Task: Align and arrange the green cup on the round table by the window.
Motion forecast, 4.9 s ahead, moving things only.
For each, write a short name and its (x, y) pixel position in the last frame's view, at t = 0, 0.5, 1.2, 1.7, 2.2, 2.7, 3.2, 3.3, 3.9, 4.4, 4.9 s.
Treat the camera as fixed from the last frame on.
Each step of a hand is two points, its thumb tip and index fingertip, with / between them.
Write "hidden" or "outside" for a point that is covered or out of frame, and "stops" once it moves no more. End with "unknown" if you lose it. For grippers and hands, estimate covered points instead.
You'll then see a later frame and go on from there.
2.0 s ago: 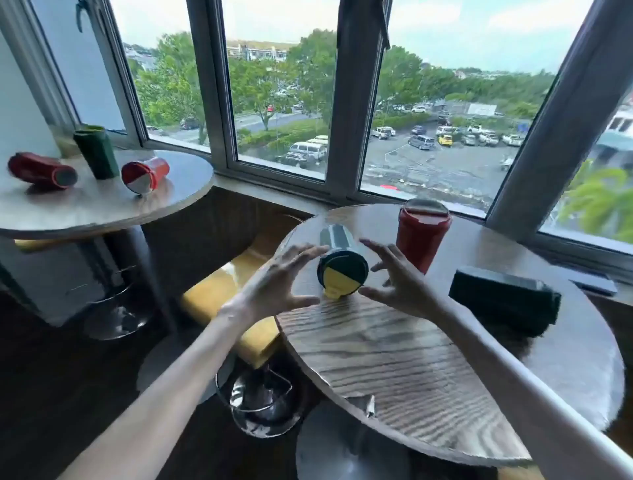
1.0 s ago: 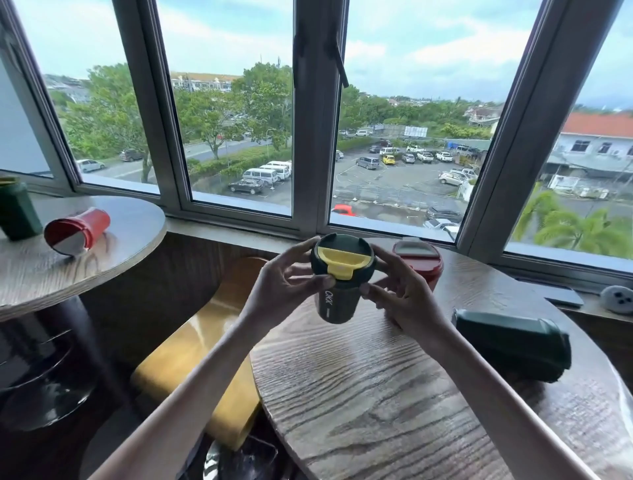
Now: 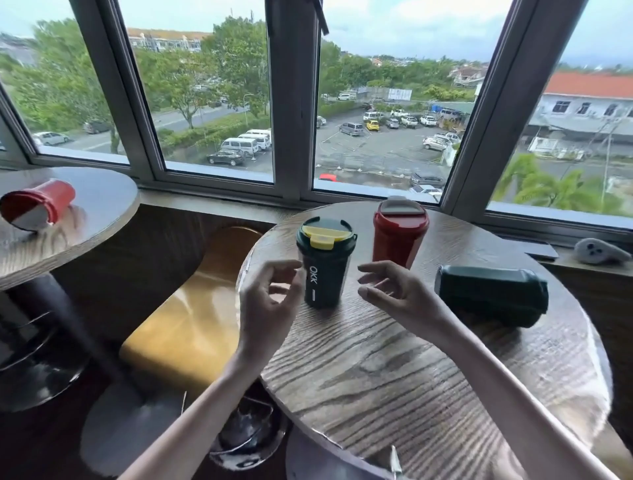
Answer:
green tumbler with yellow lid flap: (325, 262) (325, 262) (325, 262) (325, 262) (325, 262) (325, 262) (330, 265) (333, 263) (410, 278) (395, 280) (407, 281)
green tumbler with yellow lid flap: (492, 295) (492, 295) (505, 285) (523, 248) (499, 260) (498, 261) (494, 260) (493, 259) (464, 265) (464, 270) (459, 272)
left hand: (304, 272)/(301, 266) (473, 298)/(466, 261) (479, 309)/(478, 263) (512, 288)/(488, 249) (494, 297)/(467, 265) (412, 295)/(386, 279) (349, 277)/(304, 252) (351, 276)/(308, 250) (423, 305)/(371, 262) (401, 304)/(361, 266) (415, 307)/(361, 268)
right hand: (360, 291)/(358, 267) (530, 306)/(530, 269) (541, 320)/(534, 255) (538, 256)/(521, 214) (508, 271)/(508, 236) (489, 293)/(499, 255) (479, 287)/(494, 253) (480, 286)/(493, 251) (450, 296)/(461, 259) (454, 304)/(457, 261) (447, 306)/(454, 263)

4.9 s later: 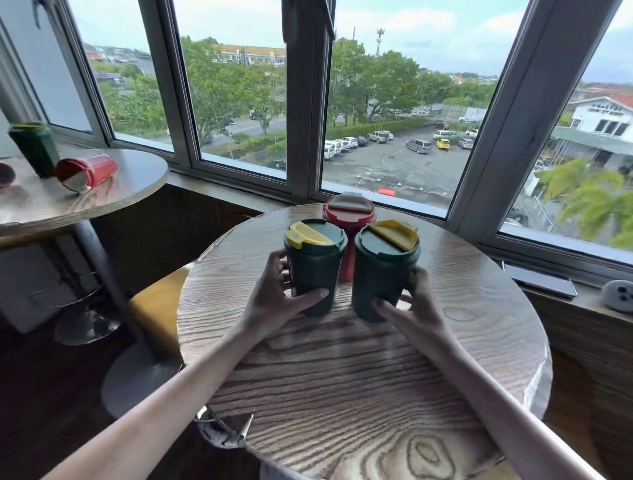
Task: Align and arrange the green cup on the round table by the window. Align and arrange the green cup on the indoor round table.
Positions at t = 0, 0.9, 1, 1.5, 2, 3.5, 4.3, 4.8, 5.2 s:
green tumbler with yellow lid flap: (315, 266) (316, 265) (316, 265) (316, 262) (316, 260) (247, 375) hidden hidden hidden
green tumbler with yellow lid flap: (384, 270) (380, 271) (379, 270) (377, 268) (377, 269) (308, 424) hidden hidden hidden
left hand: (328, 295)/(297, 253) (323, 295)/(297, 257) (324, 293)/(299, 256) (327, 298)/(297, 254) (323, 295)/(299, 256) outside unknown
right hand: (369, 304)/(396, 265) (363, 312)/(389, 272) (365, 312)/(390, 272) (364, 314)/(388, 270) (364, 313)/(388, 271) outside unknown

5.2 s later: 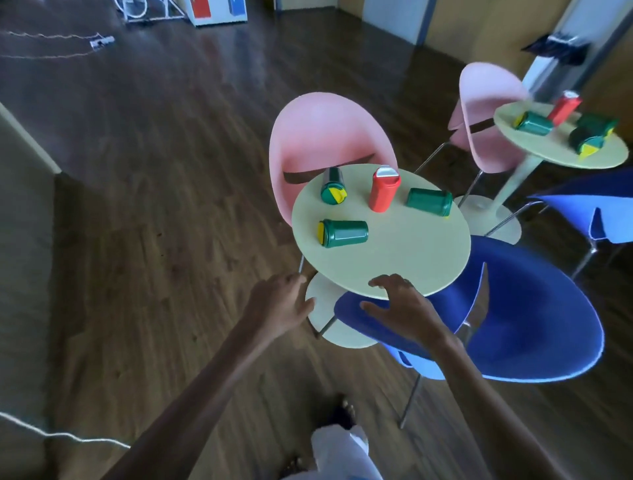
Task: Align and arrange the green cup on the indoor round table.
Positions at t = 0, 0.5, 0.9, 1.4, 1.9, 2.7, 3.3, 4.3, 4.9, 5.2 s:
green tumbler with yellow lid flap: (343, 234) (343, 234) (345, 230) (343, 229) (350, 203) (347, 203) (345, 213) (346, 203) stops
green tumbler with yellow lid flap: (333, 187) (333, 187) (333, 187) (333, 187) (333, 187) (333, 187) (333, 187) (333, 187) (333, 180) (337, 164)
left hand: (316, 295)/(303, 279) (335, 236)/(326, 218) (334, 241)/(328, 216) (333, 234)/(329, 215) (343, 198)/(333, 183) (345, 204)/(338, 189) (342, 220)/(338, 197) (328, 181)/(324, 170) (324, 185)/(325, 170) (329, 160)/(327, 147)
right hand: (363, 301)/(369, 281) (369, 233)/(371, 221) (361, 235)/(358, 212) (358, 235)/(351, 218) (364, 222)/(361, 203) (354, 229)/(356, 210) (350, 236)/(352, 220) (344, 183)/(346, 171) (339, 185)/(341, 173) (342, 156)/(344, 146)

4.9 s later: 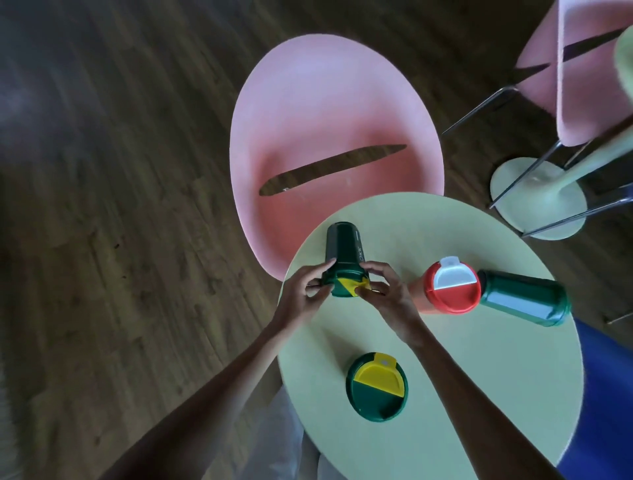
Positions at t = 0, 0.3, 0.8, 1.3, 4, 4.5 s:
green tumbler with yellow lid flap: (345, 260) (353, 245) stops
green tumbler with yellow lid flap: (524, 298) (524, 298) (524, 298) (524, 298) (569, 361) (566, 361)
left hand: (329, 286)/(330, 256) (339, 255)/(332, 219) (346, 255)/(342, 225) (342, 228)/(335, 212) (531, 372)/(532, 339) (539, 402)/(533, 367)
right hand: (357, 292)/(361, 268) (364, 249)/(367, 222) (363, 248)/(370, 228) (382, 255)/(391, 240) (566, 398)/(600, 344) (591, 432)/(597, 416)

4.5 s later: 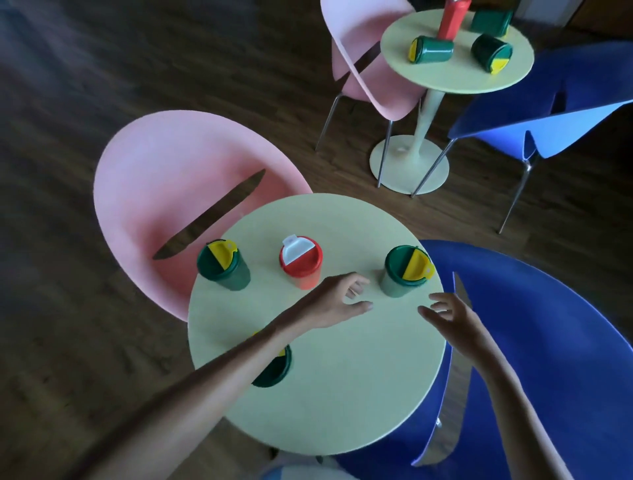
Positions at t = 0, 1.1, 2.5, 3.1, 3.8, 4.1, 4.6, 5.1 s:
green tumbler with yellow lid flap: (274, 365) (264, 359) (339, 333) (337, 335) (327, 310) (332, 310) stops
green tumbler with yellow lid flap: (224, 264) (224, 266) (269, 319) (270, 320) (280, 306) stops
left hand: (371, 306)/(366, 285) (224, 294)/(214, 250) (273, 347)/(261, 296) (272, 356)/(257, 291) (284, 333)/(272, 286) (286, 331)/(276, 285) (289, 334)/(273, 289) (288, 323)/(258, 275)
right hand: (418, 309)/(427, 297) (242, 395)/(279, 329) (321, 355)/(360, 312) (319, 362)/(358, 305) (311, 333)/(344, 289) (315, 332)/(350, 289) (313, 331)/(351, 290) (318, 324)/(359, 288)

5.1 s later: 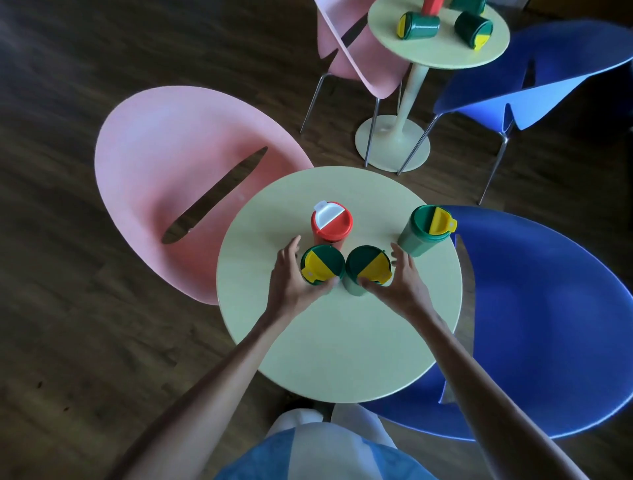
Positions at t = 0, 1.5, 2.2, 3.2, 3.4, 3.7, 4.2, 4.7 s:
green tumbler with yellow lid flap: (426, 230) (367, 218) (363, 221) (367, 227) stops
left hand: (337, 278)/(297, 239) (342, 239)/(320, 200) (344, 239)/(317, 201) (327, 219)/(300, 198) (309, 245)/(289, 227) (329, 294)/(303, 252) (330, 291)/(307, 254) (328, 293)/(317, 270)
right hand: (361, 278)/(393, 245) (359, 237)/(374, 197) (353, 238)/(370, 202) (361, 226)/(382, 202) (382, 238)/(401, 223) (357, 293)/(386, 260) (358, 291)/(382, 256) (385, 298)/(401, 278)

